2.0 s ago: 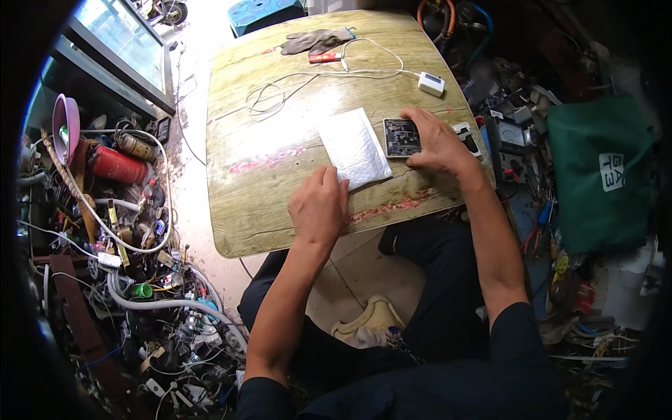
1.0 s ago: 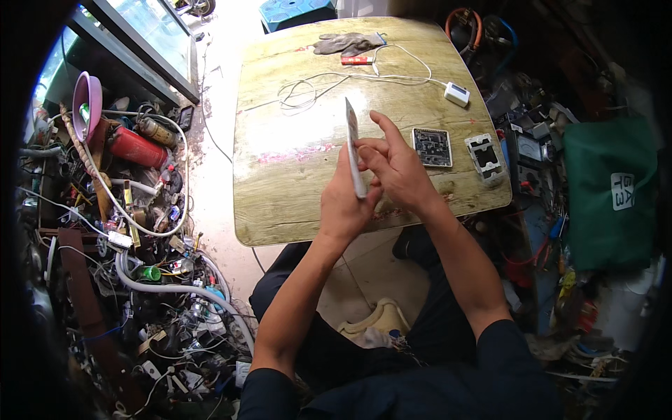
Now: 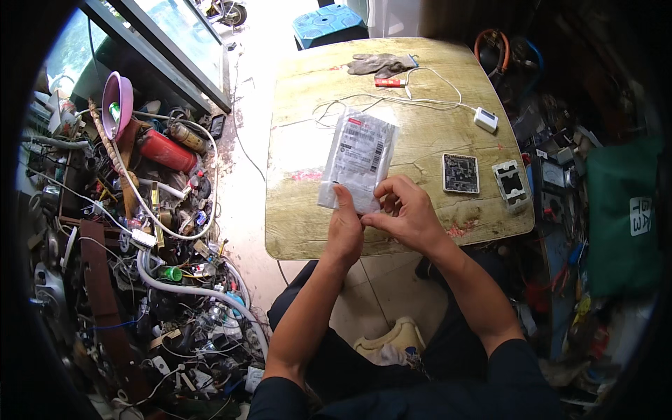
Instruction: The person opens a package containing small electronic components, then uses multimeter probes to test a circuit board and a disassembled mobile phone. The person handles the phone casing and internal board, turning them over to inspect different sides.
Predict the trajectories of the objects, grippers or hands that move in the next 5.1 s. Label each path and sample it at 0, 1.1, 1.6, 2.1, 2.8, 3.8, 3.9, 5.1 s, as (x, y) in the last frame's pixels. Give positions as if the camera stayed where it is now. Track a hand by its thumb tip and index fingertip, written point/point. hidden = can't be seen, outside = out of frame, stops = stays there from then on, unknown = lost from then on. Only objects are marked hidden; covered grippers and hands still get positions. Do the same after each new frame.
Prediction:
white plastic mailer bag: (358, 161) (326, 187) (327, 196) (324, 202) (320, 198) (328, 209) (325, 205) (292, 194)
left hand: (335, 184)/(367, 180) (347, 188)/(359, 191) (351, 199)/(363, 196) (346, 203)/(359, 197) (319, 203)/(336, 192) (338, 212)/(349, 207) (336, 209)/(347, 204) (291, 203)/(294, 218)
right hand: (367, 218)/(379, 197) (367, 205)/(376, 185) (376, 204)/(381, 204) (388, 184)/(389, 183) (409, 161)/(408, 160) (377, 207)/(368, 203) (377, 207)/(369, 205) (406, 190)/(402, 200)

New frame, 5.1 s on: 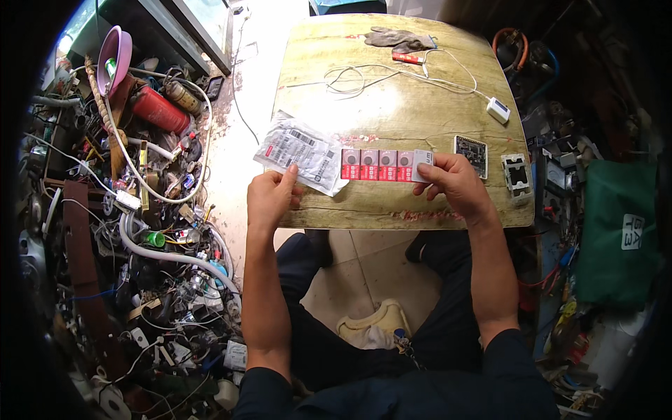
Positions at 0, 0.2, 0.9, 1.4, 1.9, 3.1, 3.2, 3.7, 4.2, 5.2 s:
white plastic mailer bag: (302, 153) (308, 161) (314, 162) stops
red coin battery blister strip: (386, 165) (377, 173) (364, 174) (358, 170) (377, 178) (385, 206) (383, 206) (380, 208) (380, 211) (387, 226)
left hand: (293, 167)/(293, 184) (294, 158)/(308, 181) (332, 170)/(335, 174) (318, 163)/(318, 160) (363, 190)/(363, 162) (389, 191)/(401, 186) (389, 193)/(400, 185) (388, 201)/(398, 182) (388, 201)/(397, 183) (391, 209)/(398, 215)
right hand: (420, 165)/(414, 175) (413, 173)/(407, 184) (405, 170)/(394, 151) (402, 172)/(392, 153) (406, 172)/(395, 154) (414, 171)/(401, 159) (412, 176)/(400, 155) (407, 183)/(397, 166) (404, 183)/(398, 168) (401, 195)/(393, 177)

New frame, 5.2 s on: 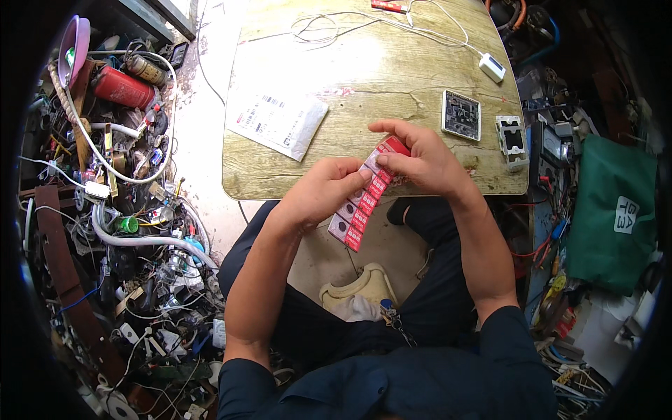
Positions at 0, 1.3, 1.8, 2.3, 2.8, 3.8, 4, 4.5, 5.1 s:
red coin battery blister strip: (366, 193) (359, 196) (364, 166) (364, 177) (368, 166) (366, 155) (367, 157) (364, 161) (371, 154)
left hand: (371, 174)/(379, 180) (367, 173)/(362, 186) (363, 160)/(360, 159) (361, 168)/(355, 168) (361, 169)/(350, 172) (356, 160)/(355, 160) (360, 160)/(355, 159) (358, 159)/(352, 159) (365, 160)/(358, 162)
right hand: (382, 157)/(372, 135) (377, 160)/(376, 157) (376, 152)/(371, 141) (383, 168)/(369, 161) (376, 155)/(369, 147) (373, 153)/(370, 148) (377, 153)/(376, 151) (376, 152)/(367, 148) (378, 144)/(369, 139)

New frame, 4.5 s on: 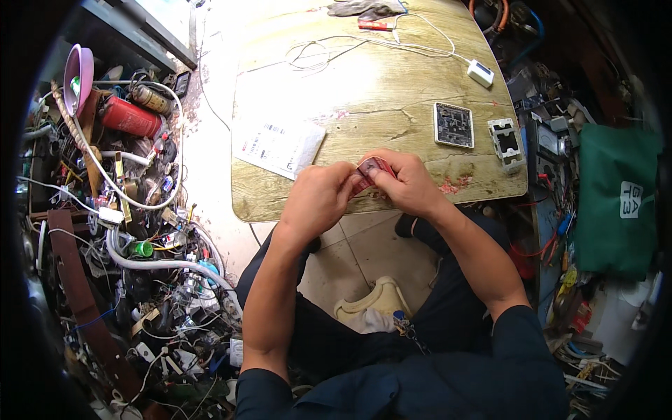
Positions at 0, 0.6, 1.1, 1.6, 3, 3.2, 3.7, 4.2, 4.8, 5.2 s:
left hand: (357, 177)/(351, 178) (364, 178)/(357, 180) (354, 180)/(346, 182) (355, 177)/(351, 179) (362, 173)/(367, 164) (365, 176)/(373, 166) (368, 178)/(378, 167) (346, 172)/(348, 161) (348, 173)/(346, 167) (357, 171)/(354, 167)
right hand: (373, 169)/(364, 167) (374, 162)/(366, 158) (378, 176)/(361, 173) (379, 163)/(360, 169) (375, 169)/(366, 156) (375, 171)/(367, 154) (374, 172)/(366, 152) (377, 176)/(363, 162) (367, 174)/(361, 173) (370, 172)/(374, 172)

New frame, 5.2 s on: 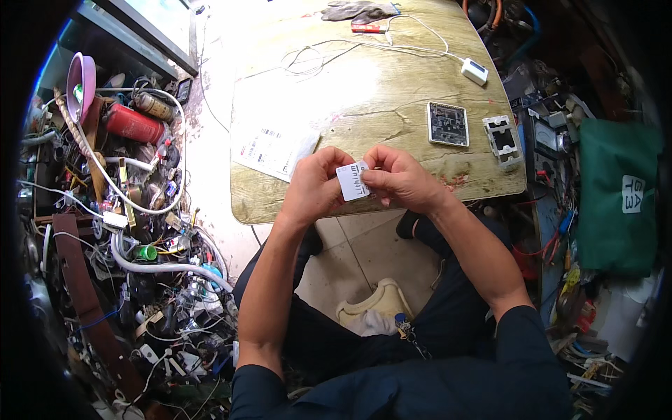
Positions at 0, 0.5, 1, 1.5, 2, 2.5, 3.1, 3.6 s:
white plastic mailer bag: (276, 149) (276, 149) (276, 149) (276, 149) (276, 149) (276, 149) (274, 137) (261, 125)
red coin battery blister strip: (352, 182) (350, 177) (338, 188) (330, 213) (380, 250) (484, 237) (581, 295) (567, 269)
small silver coin battery: hidden hidden (365, 159) (386, 159) (397, 161) stops
left hand: (352, 172)/(350, 168) (351, 169)/(348, 168) (351, 154)/(349, 154) (339, 187)/(339, 180) (382, 255)/(384, 235) (273, 172)/(265, 158) (287, 156)/(267, 149) (265, 143)/(259, 144)
right hand: (364, 172)/(368, 172) (359, 167)/(364, 162) (369, 160)/(367, 165) (391, 158)/(383, 155) (412, 240)/(402, 249) (528, 257)/(520, 252) (588, 311)/(588, 305) (587, 282)/(593, 281)

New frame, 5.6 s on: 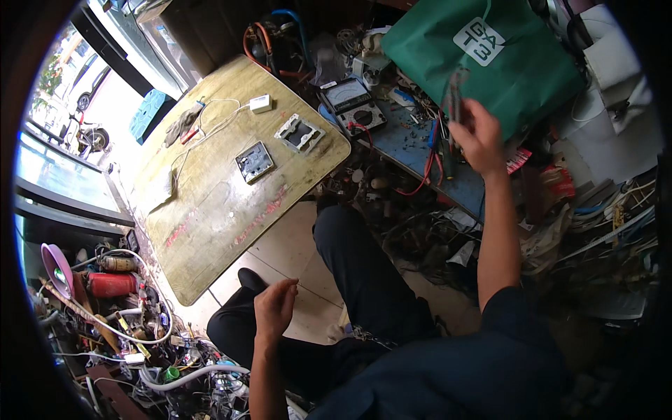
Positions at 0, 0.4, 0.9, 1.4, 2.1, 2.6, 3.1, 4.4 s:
multimeter probe with red lead: (453, 101) (318, 279) (195, 234) (229, 227) (252, 258) (279, 316) (282, 266) (216, 328)
multimeter probe with black lead: (459, 99) (321, 272) (309, 286) (370, 187) (246, 245) (279, 298) (346, 279) (149, 277)
left hand: (296, 287)/(297, 280) (312, 282)/(309, 256) (198, 224)/(197, 210) (225, 227)/(223, 216) (262, 246)/(254, 237) (271, 297)/(270, 280) (280, 271)/(261, 269) (189, 282)/(175, 273)
right hand: (450, 126)/(448, 111) (321, 280)/(313, 270) (313, 293)/(310, 293) (374, 197)/(373, 185) (261, 257)/(239, 231) (306, 285)/(275, 280) (378, 346)/(378, 324) (279, 304)/(283, 282)

